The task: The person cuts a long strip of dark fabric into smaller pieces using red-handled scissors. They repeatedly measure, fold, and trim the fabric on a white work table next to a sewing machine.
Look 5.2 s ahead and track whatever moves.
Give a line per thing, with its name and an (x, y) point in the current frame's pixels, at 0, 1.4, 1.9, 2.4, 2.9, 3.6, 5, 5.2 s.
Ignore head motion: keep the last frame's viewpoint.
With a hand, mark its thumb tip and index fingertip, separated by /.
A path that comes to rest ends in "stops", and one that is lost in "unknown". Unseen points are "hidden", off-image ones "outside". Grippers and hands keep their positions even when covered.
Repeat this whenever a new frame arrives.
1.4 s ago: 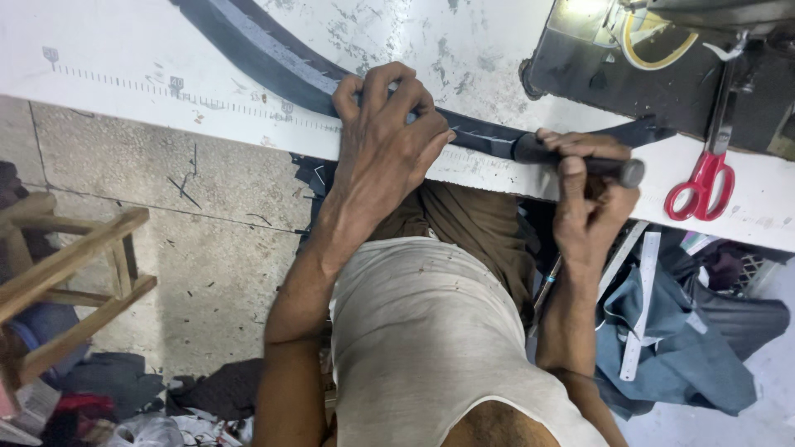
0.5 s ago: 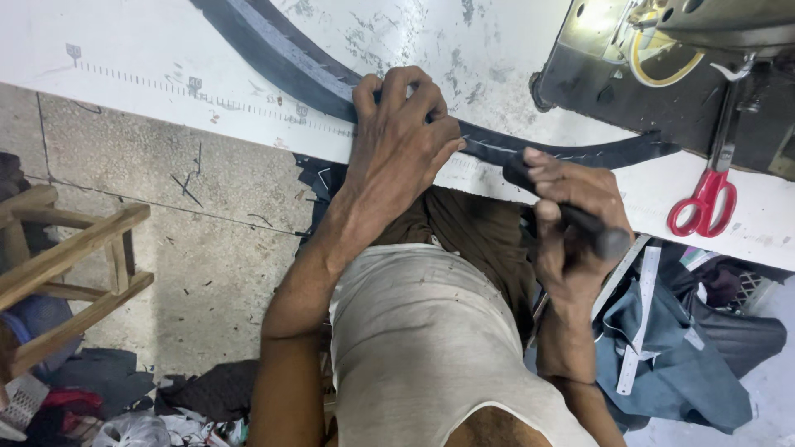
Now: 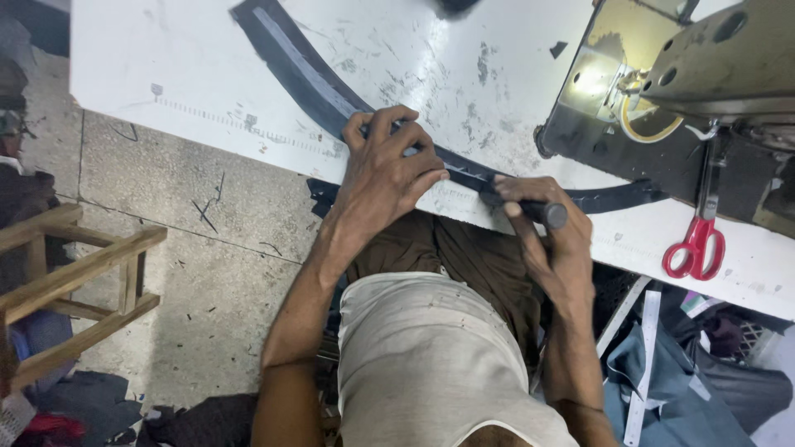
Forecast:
long dark fabric strip: (457, 169) (440, 163) (435, 155) (427, 143) (433, 149) (459, 164) (499, 176) (508, 176)
dark metal pestle-shaped hammer: (524, 205) (506, 211) (473, 183) (470, 179) (503, 197) (614, 231) (546, 194) (568, 202)
left hand: (444, 179)/(437, 168) (424, 166)/(414, 157) (408, 158)/(400, 146) (406, 157)/(397, 144) (397, 145)/(386, 133) (405, 149)/(394, 137) (459, 181)/(453, 172) (458, 177)/(452, 171)
right hand: (506, 205)/(511, 198) (468, 182)/(466, 176) (459, 187)/(456, 177) (455, 177)/(457, 171) (463, 181)/(464, 170) (585, 225)/(610, 221) (527, 188)/(532, 182) (548, 194)/(554, 186)

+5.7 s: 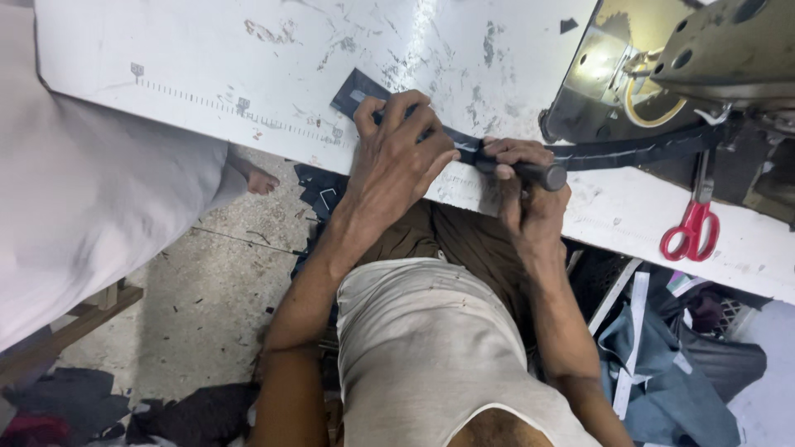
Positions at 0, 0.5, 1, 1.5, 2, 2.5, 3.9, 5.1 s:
long dark fabric strip: (562, 158) (562, 161) (567, 160) (548, 162) (548, 155) (548, 171) stops
dark metal pestle-shaped hammer: (520, 169) (525, 173) (516, 182) (494, 169) (537, 197) (468, 164) (452, 151) (430, 133)
left hand: (453, 161)/(445, 149) (445, 152)/(435, 144) (440, 153)/(432, 145) (429, 156)/(418, 138) (425, 143)/(416, 138) (426, 146)/(413, 128) (395, 123)/(382, 115) (388, 113)/(376, 102)
right hand: (496, 166)/(498, 161) (498, 172)/(505, 164) (502, 177)/(504, 173) (476, 167)/(477, 164) (490, 178)/(491, 170) (458, 159)/(452, 149) (434, 153)/(435, 147) (411, 136)/(414, 133)

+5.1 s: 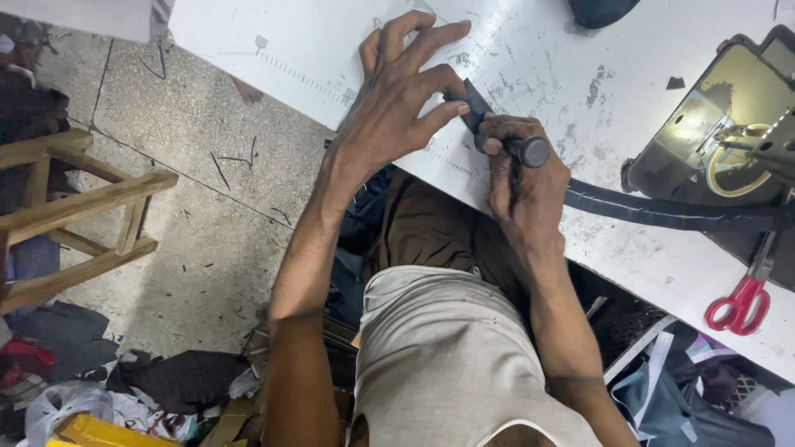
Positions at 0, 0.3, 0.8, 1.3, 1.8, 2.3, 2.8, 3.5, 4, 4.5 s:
long dark fabric strip: (611, 205) (608, 207) (615, 211) (615, 199) (555, 180) (608, 201) (639, 209) (629, 267) (637, 278) (636, 278)
dark metal pestle-shaped hammer: (511, 145) (517, 148) (543, 144) (509, 137) (597, 148) (494, 100) (597, 82) (651, 185) stops
left hand: (465, 118)/(456, 105) (465, 116)/(454, 107) (465, 115)/(454, 103) (460, 96)/(452, 89) (457, 96)/(450, 91) (454, 95)/(448, 87) (452, 104)/(454, 98) (470, 223)/(480, 217) (492, 258)/(499, 253) (492, 263)/(493, 254)
right hand: (493, 144)/(495, 141) (498, 147)/(499, 142) (504, 130)/(508, 133) (490, 134)/(493, 128) (564, 131)/(565, 122) (480, 111)/(479, 98) (565, 73)/(567, 68) (478, 239)/(497, 217) (505, 266)/(516, 249) (500, 263)/(518, 243)

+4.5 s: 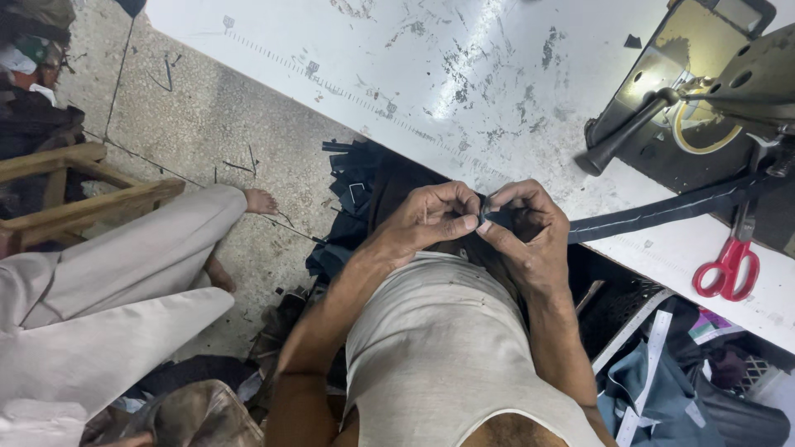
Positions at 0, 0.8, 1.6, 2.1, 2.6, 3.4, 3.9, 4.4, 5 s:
long dark fabric strip: (615, 223) (613, 222) (616, 216) (617, 214) (612, 217) (602, 220) (597, 223) (567, 233) (604, 223)
dark metal pestle-shaped hammer: (627, 130) (627, 130) (627, 130) (627, 130) (627, 130) (627, 130) (627, 130) (616, 121) (523, 143)
left hand: (472, 224)/(475, 218) (461, 198)/(467, 190) (482, 197)/(464, 171) (482, 188)/(470, 168) (483, 183)/(483, 166) (479, 180)/(474, 177) (482, 175)/(478, 161) (476, 147)/(466, 141) (467, 179)/(468, 153)
right hand: (481, 225)/(497, 203) (487, 222)/(505, 195) (499, 195)/(510, 183) (499, 188)/(510, 174) (501, 180)/(511, 164) (490, 182)/(493, 173) (495, 167)/(494, 166) (603, 139)/(644, 112) (524, 144)/(538, 138)

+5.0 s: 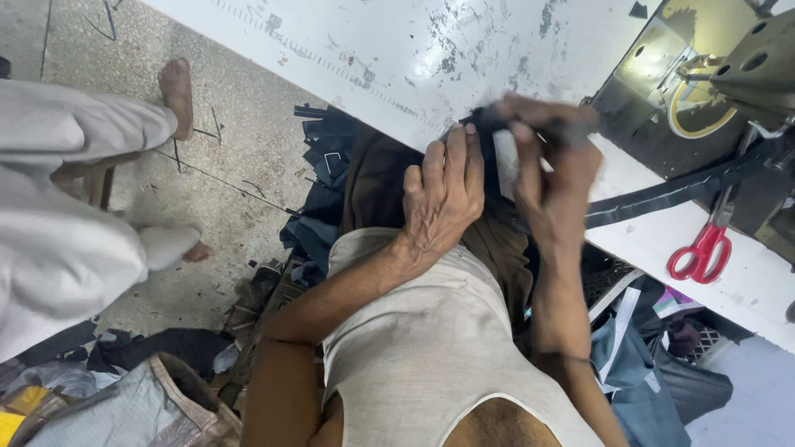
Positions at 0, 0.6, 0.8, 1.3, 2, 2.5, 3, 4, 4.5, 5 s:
long dark fabric strip: (602, 212) (622, 207) (594, 215) (476, 99) (383, 22) (354, 29) (355, 81) (366, 106) (369, 107) (372, 109)
dark metal pestle-shaped hammer: (532, 124) (593, 70) (609, 69) stops
left hand: (461, 158)/(464, 130) (510, 174)/(483, 127) (490, 169)/(489, 126) outside outside (523, 208)/(533, 163) (489, 203)/(493, 183) (476, 191)/(481, 161) (476, 187)/(481, 134) (480, 204)/(494, 154)
right hand: (531, 125)/(546, 119) (561, 87)/(584, 61) (547, 180)/(636, 138) (440, 210)/(479, 136) (618, 206)/(618, 188) (569, 194)/(590, 170) (510, 198)/(526, 182) (489, 191)/(506, 188) (483, 190)/(503, 188) (485, 192)/(505, 198)

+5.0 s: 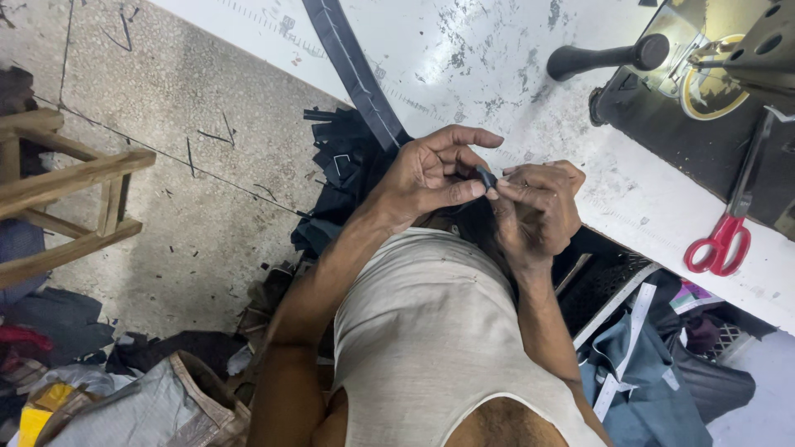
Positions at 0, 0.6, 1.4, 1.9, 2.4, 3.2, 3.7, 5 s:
long dark fabric strip: (370, 102) (365, 111) (371, 116) (363, 119) (351, 112) (317, 57) (322, 47) outside
dark metal pestle-shaped hammer: (606, 57) (606, 57) (606, 57) (606, 57) (606, 57) (582, 63) (520, 77) (580, 22)
left hand: (480, 195)/(493, 144) (473, 184)/(498, 133) (486, 181)/(484, 166) (480, 175)/(478, 168) (479, 170)/(470, 153) (478, 107)/(464, 100) (464, 124)/(466, 94) outside
right hand: (485, 183)/(505, 188) (488, 178)/(503, 182) (502, 175)/(512, 165) (497, 173)/(505, 165) (493, 169)/(495, 165) (560, 58)/(563, 48) (532, 65)/(536, 63) (508, 139)/(522, 113)

